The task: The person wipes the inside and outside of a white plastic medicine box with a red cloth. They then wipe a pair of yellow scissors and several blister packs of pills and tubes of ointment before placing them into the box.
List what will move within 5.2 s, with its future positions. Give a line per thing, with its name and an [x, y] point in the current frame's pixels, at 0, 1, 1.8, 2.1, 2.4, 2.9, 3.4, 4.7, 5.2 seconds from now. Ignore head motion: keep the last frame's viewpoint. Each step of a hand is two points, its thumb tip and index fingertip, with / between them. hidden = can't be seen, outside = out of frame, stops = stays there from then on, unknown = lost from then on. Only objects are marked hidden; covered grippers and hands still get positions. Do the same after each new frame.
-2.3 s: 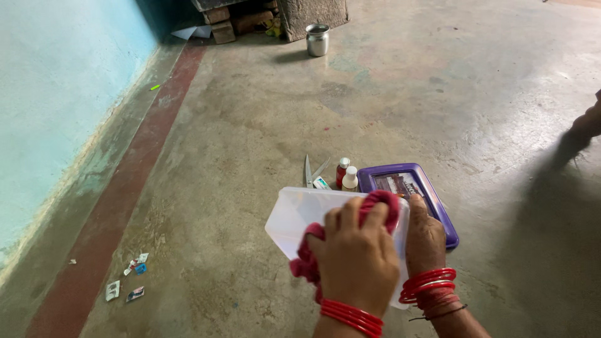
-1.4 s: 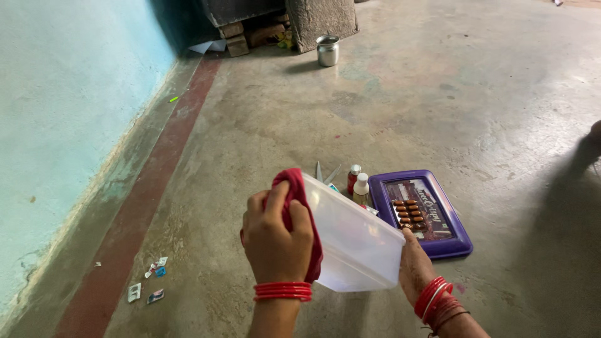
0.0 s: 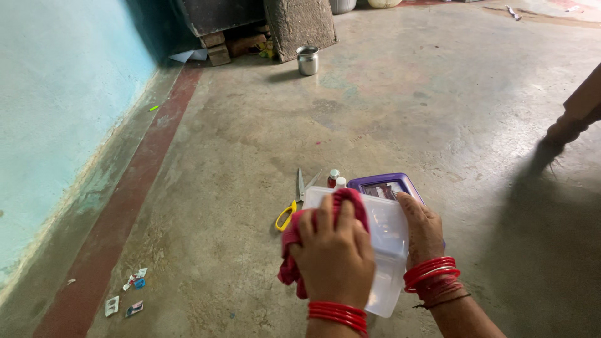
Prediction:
translucent white plastic box: [364, 246] [348, 248] [316, 239] [320, 236] [309, 254] [308, 251] [302, 245] [301, 255] [303, 253]
red cloth: [315, 230] [310, 228] [263, 278] [272, 232] [255, 276] [258, 289] [295, 289] [265, 294] [259, 311]
left hand: [359, 222]/[347, 203] [307, 213]/[306, 198] [267, 253]/[256, 231] [280, 245]/[274, 228] [291, 263]/[285, 244] [289, 286]/[288, 260] [348, 293]/[355, 276] [285, 273]/[278, 262] [282, 298]/[282, 279]
right hand: [403, 194]/[391, 201] [389, 202]/[377, 210] [357, 238]/[367, 218] [356, 257]/[350, 199] [346, 271]/[321, 216] [350, 263]/[315, 218] [344, 266]/[315, 217] [346, 271]/[310, 222] [346, 270]/[315, 222]

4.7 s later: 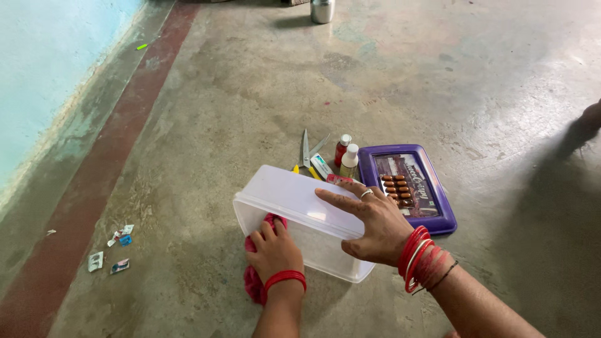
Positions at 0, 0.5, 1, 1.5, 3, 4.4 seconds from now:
red cloth: [260, 255] [254, 272] [254, 250] [293, 266] [273, 245] [280, 269]
left hand: [283, 236]/[276, 224] [278, 261]/[279, 242] [280, 225]/[270, 217] [344, 263]/[348, 252] [280, 241]/[273, 225] [308, 286]/[321, 266]

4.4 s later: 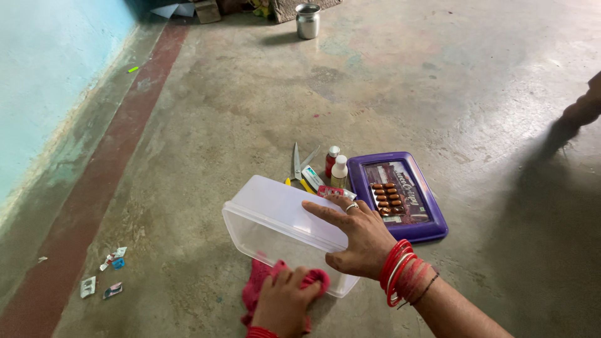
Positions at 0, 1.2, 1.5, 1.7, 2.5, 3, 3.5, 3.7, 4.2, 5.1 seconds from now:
red cloth: [274, 286] [264, 273] [270, 272] [277, 273] [267, 274] [292, 276] [271, 277] [292, 290] [289, 296] [250, 278]
left hand: [303, 302]/[316, 281] [270, 244]/[264, 238] [275, 254]/[260, 243] [298, 270]/[277, 249] [273, 268]/[270, 245] [291, 280]/[295, 266] [293, 249]/[282, 239] [329, 267]/[319, 253] [308, 318]/[325, 294] [266, 256]/[263, 236]

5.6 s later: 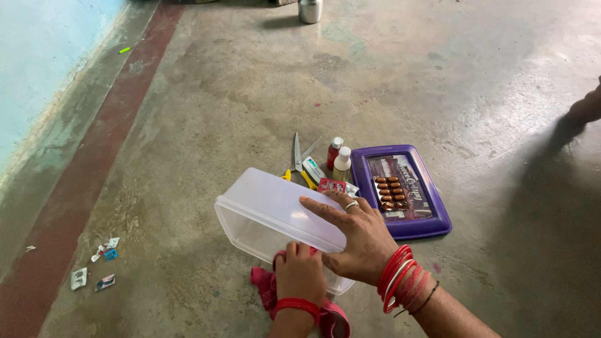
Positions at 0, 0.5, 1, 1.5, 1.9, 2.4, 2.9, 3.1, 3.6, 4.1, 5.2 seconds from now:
translucent white plastic box: [285, 228] [283, 226] [288, 232] [292, 224] [299, 224] [292, 220] [301, 217] [296, 225] [318, 238] [300, 245] [316, 243]
red cloth: [286, 287] [261, 282] [255, 275] [295, 289] [305, 291] [291, 279] [274, 279] [309, 285] [328, 248] [311, 226] [318, 260]
left hand: [317, 269]/[319, 263] [285, 261]/[281, 240] [270, 261]/[268, 239] [305, 270]/[310, 253] [314, 280]/[315, 256] [319, 272]/[324, 252] [300, 275]/[303, 253] [317, 265]/[323, 244] [341, 278]/[367, 243] [327, 209]/[315, 180] [340, 281]/[359, 271]
right hand: [329, 254]/[302, 196] [328, 255]/[300, 196] [326, 280]/[330, 189] [337, 268]/[361, 193] [295, 232]/[320, 165] [284, 226]/[309, 159] [321, 260]/[362, 162] [326, 236]/[351, 166] [356, 208]/[365, 175] [332, 220]/[353, 173] [350, 221]/[364, 182]

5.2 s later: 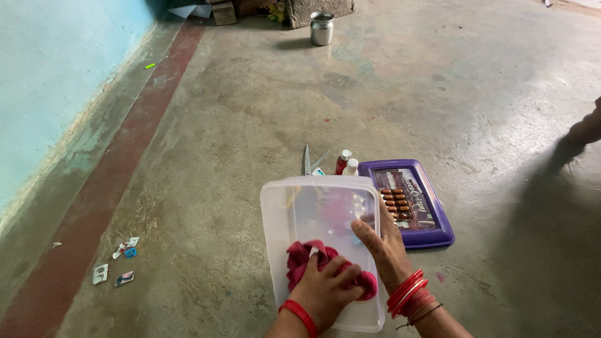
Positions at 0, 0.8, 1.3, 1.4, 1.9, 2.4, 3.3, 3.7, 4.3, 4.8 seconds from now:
translucent white plastic box: [323, 250] [306, 250] [322, 247] [319, 247] [304, 251] [314, 251] [311, 253] [317, 251] [312, 254] [318, 252]
red cloth: [324, 268] [297, 233] [306, 267] [306, 265] [326, 245] [321, 271] [303, 220] [314, 262] [350, 312] [328, 219]
left hand: [345, 288]/[363, 279] [309, 240]/[292, 209] [316, 267]/[291, 247] [314, 267]/[288, 248] [337, 246]/[319, 218] [343, 296]/[362, 275] [313, 211]/[295, 192] [319, 253]/[300, 241] [359, 301]/[352, 296] [347, 238]/[345, 211]
right hand: [355, 228]/[368, 194] [334, 234]/[367, 190] [347, 248]/[377, 221] [341, 260]/[364, 231] [332, 244]/[359, 213] [351, 232]/[366, 201] [340, 242]/[364, 203] [348, 239]/[372, 205] [345, 250]/[369, 205] [354, 246]/[375, 203]

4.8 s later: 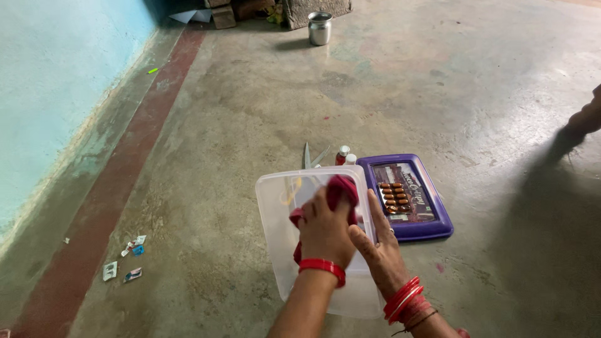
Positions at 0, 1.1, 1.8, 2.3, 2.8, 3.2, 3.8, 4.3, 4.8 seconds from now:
translucent white plastic box: [319, 239] [329, 234] [326, 243] [320, 233] [322, 224] [324, 223] [343, 201] [324, 211] [318, 213]
red cloth: [329, 208] [328, 237] [336, 262] [332, 223] [311, 192] [310, 193] [344, 223] [345, 228] [303, 225]
left hand: [347, 226]/[345, 200] [346, 240]/[324, 216] [360, 290]/[374, 252] [343, 236]/[347, 195] [352, 201]/[330, 164] [331, 203]/[311, 172] [361, 239]/[367, 200] [353, 256]/[375, 217] [316, 252]/[310, 232]
right hand: [353, 231]/[373, 192] [364, 218]/[383, 199] [364, 218]/[371, 197] [369, 214]/[362, 198] [374, 200]/[377, 184] [378, 204]/[386, 181] [397, 193]/[390, 179] [381, 199]/[375, 180] [357, 213]/[382, 161]

